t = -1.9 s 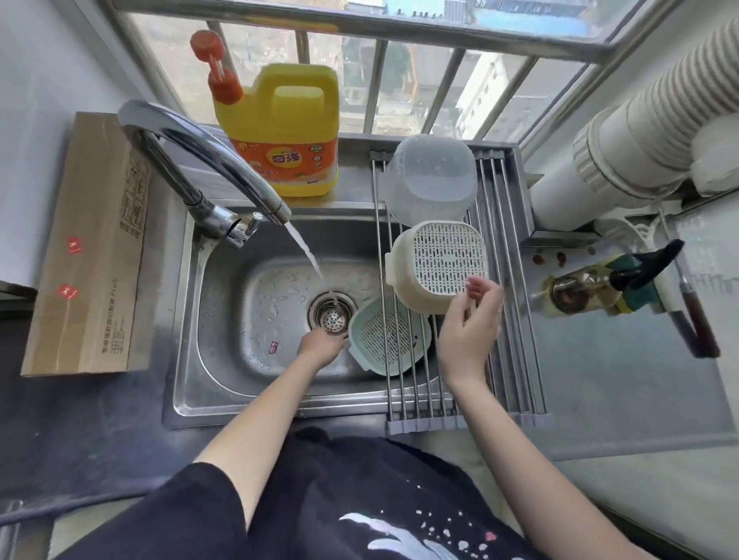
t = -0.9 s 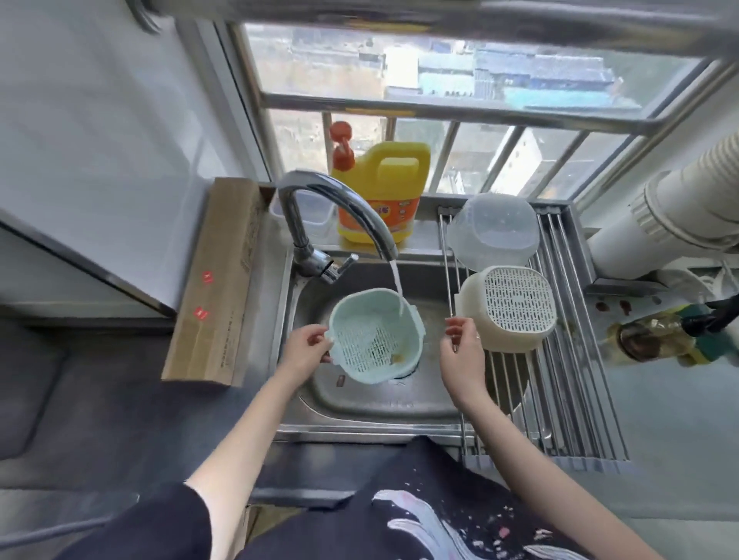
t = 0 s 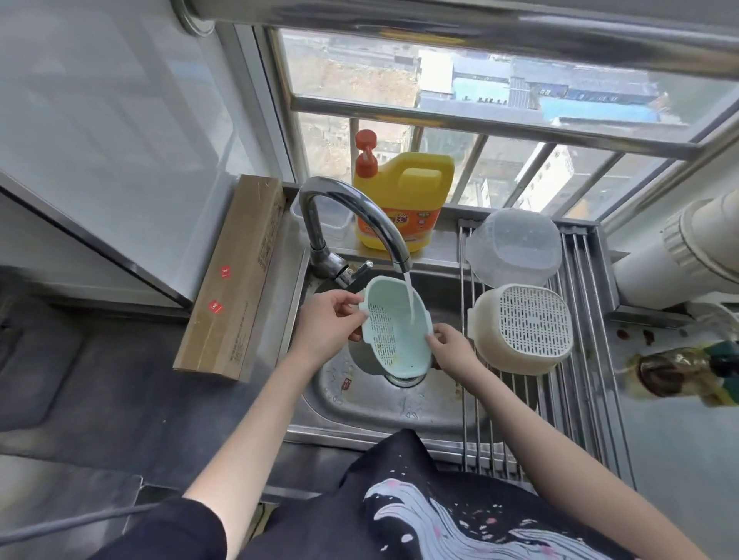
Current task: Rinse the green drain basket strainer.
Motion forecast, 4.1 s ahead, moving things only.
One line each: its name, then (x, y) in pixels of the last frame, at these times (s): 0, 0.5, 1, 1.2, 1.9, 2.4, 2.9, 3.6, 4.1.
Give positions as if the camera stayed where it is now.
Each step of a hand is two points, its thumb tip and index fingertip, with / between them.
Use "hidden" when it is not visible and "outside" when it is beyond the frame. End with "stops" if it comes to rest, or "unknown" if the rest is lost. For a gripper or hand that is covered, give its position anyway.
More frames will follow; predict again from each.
green plastic strainer basket: (390, 329) (396, 345) (426, 348) (436, 343) (442, 309) (443, 286) (426, 274) (399, 309) (380, 356)
left hand: (363, 311)/(363, 298) (354, 321)/(355, 317) (375, 351)/(379, 346) (385, 354)/(388, 349) (402, 337)/(400, 325) (386, 299)/(386, 285) (377, 273)/(383, 260) (379, 267)/(381, 260) (345, 316)/(343, 309)
right hand: (426, 332)/(422, 332) (438, 346)/(431, 344) (469, 314)/(461, 313) (472, 305)/(470, 303) (469, 283)/(465, 269) (489, 286)/(490, 277) (459, 290)/(466, 295) (429, 323)/(438, 346) (421, 359)/(426, 378)

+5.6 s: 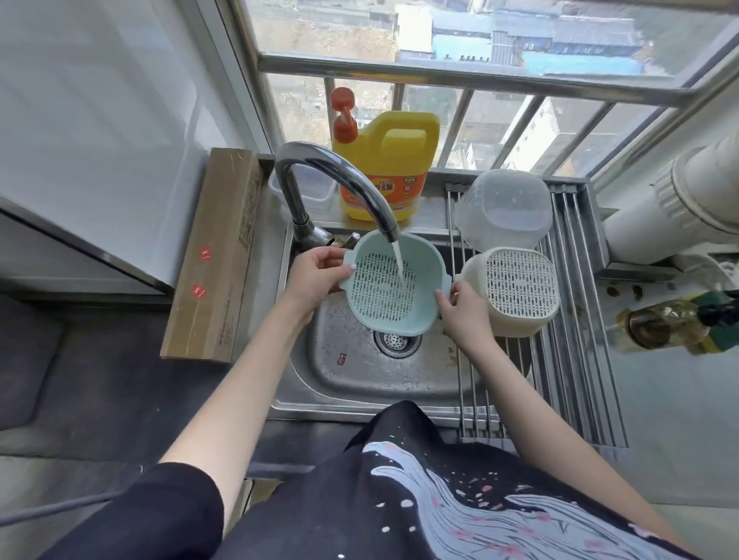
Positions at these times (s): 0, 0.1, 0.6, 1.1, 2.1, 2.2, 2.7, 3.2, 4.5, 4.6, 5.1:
green plastic strainer basket: (395, 283) (392, 284) (407, 296) (393, 315) (408, 265) (410, 266) (404, 290) (389, 308) (395, 288) (394, 290) (410, 298)
left hand: (354, 268)/(354, 255) (348, 271)/(348, 260) (360, 300)/(363, 289) (350, 288)/(346, 287) (360, 274)/(353, 270) (367, 277)/(359, 271) (363, 287)/(357, 256) (345, 252)/(350, 290) (388, 276)/(384, 294) (390, 283)/(386, 301) (395, 331)/(393, 329)
right hand: (436, 286)/(441, 298) (434, 288)/(438, 295) (446, 267)/(457, 249) (438, 303)/(432, 302) (457, 263)/(459, 259) (453, 258)/(455, 253) (447, 269)/(455, 246) (440, 297)/(448, 297) (425, 298)/(408, 300) (426, 289)/(409, 296) (430, 270)/(407, 292)

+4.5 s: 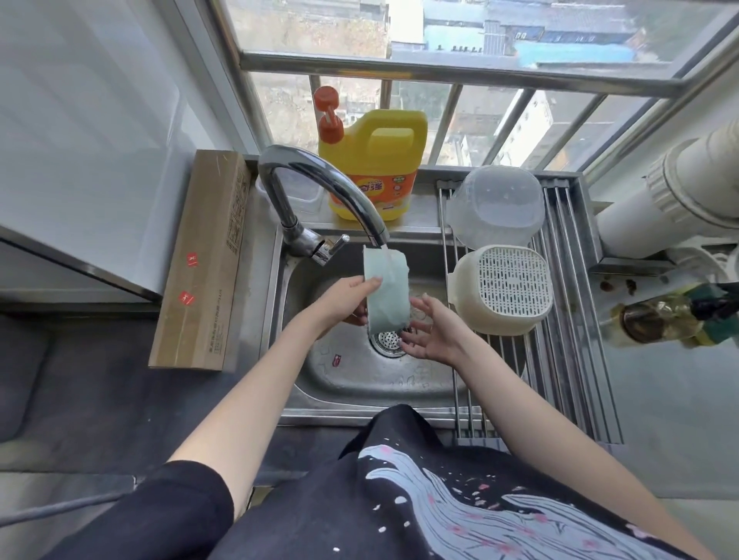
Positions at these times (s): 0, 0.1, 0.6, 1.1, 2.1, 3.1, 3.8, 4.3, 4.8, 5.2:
green plastic strainer basket: (387, 290) (386, 292) (402, 299) (390, 305) (388, 308) (382, 311) (377, 315) (378, 296) (384, 293) (392, 293)
left hand: (380, 278)/(376, 296) (383, 285)/(378, 303) (388, 334)/(386, 332) (368, 266)/(382, 277) (375, 318)/(388, 299) (375, 294)/(383, 278) (372, 307)/(386, 296) (333, 257)/(360, 275) (339, 259)/(371, 273) (361, 286)/(375, 290)
right hand: (419, 298)/(402, 301) (419, 289)/(402, 297) (422, 270)/(401, 292) (400, 290)/(422, 280) (388, 290)/(412, 261) (388, 280)/(387, 259) (378, 289)/(382, 268) (416, 267)/(402, 264) (440, 257)/(396, 268) (436, 259)/(402, 269)

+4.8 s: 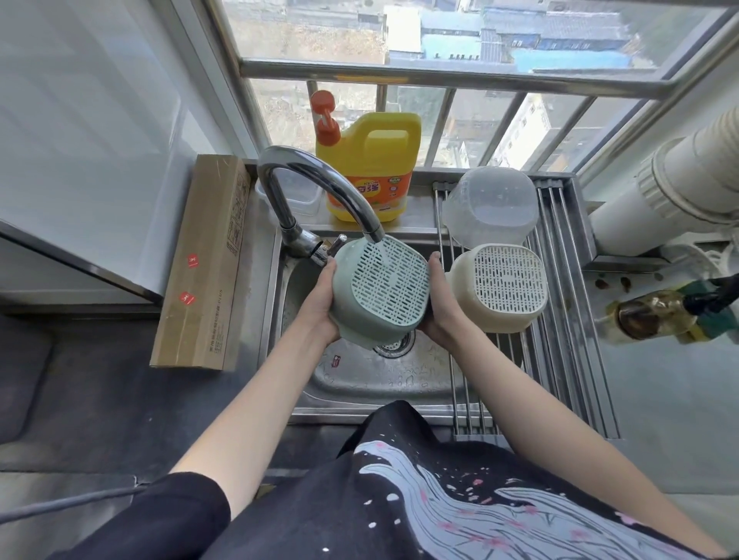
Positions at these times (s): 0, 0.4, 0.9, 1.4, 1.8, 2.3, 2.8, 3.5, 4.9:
green plastic strainer basket: (381, 291) (389, 291) (376, 274) (389, 275) (389, 281) (400, 257) (398, 261) (391, 317) (392, 342)
left hand: (337, 259)/(368, 272) (358, 285)/(373, 288) (341, 304)/(354, 300) (347, 298)/(352, 290) (351, 282)/(351, 290) (367, 277)/(367, 266) (360, 285)/(354, 268) (342, 327)/(350, 277) (331, 337)/(340, 298)
right hand: (436, 255)/(393, 267) (432, 257)/(399, 268) (419, 257)/(395, 253) (422, 278)/(404, 277) (431, 285)/(397, 289) (463, 259)/(458, 258) (463, 284)/(455, 280) (430, 275)/(407, 305) (404, 371)/(429, 324)

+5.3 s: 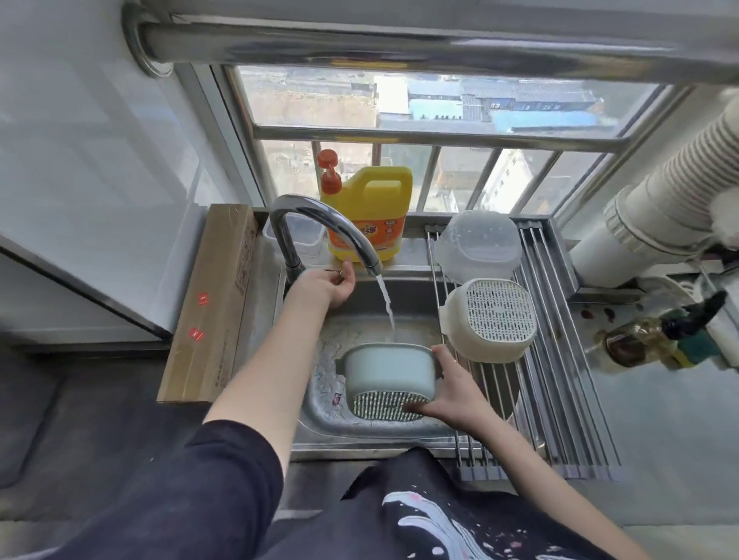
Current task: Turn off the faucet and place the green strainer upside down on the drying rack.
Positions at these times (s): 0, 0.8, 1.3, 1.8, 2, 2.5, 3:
green plastic strainer basket: (389, 380) (386, 373) (379, 378) (441, 386) (492, 401) (508, 405) (506, 406)
left hand: (331, 277)/(343, 268) (315, 343)/(321, 329) (321, 356)/(327, 343) (393, 356)/(402, 354) (436, 388)/(444, 369) (455, 408)/(454, 390) (460, 405)/(448, 385)
right hand: (402, 409)/(422, 360) (403, 400)/(417, 346) (389, 411)/(415, 364) (458, 386)/(487, 360) (527, 388)/(533, 391) (547, 376)/(531, 381) (540, 378)/(540, 369)

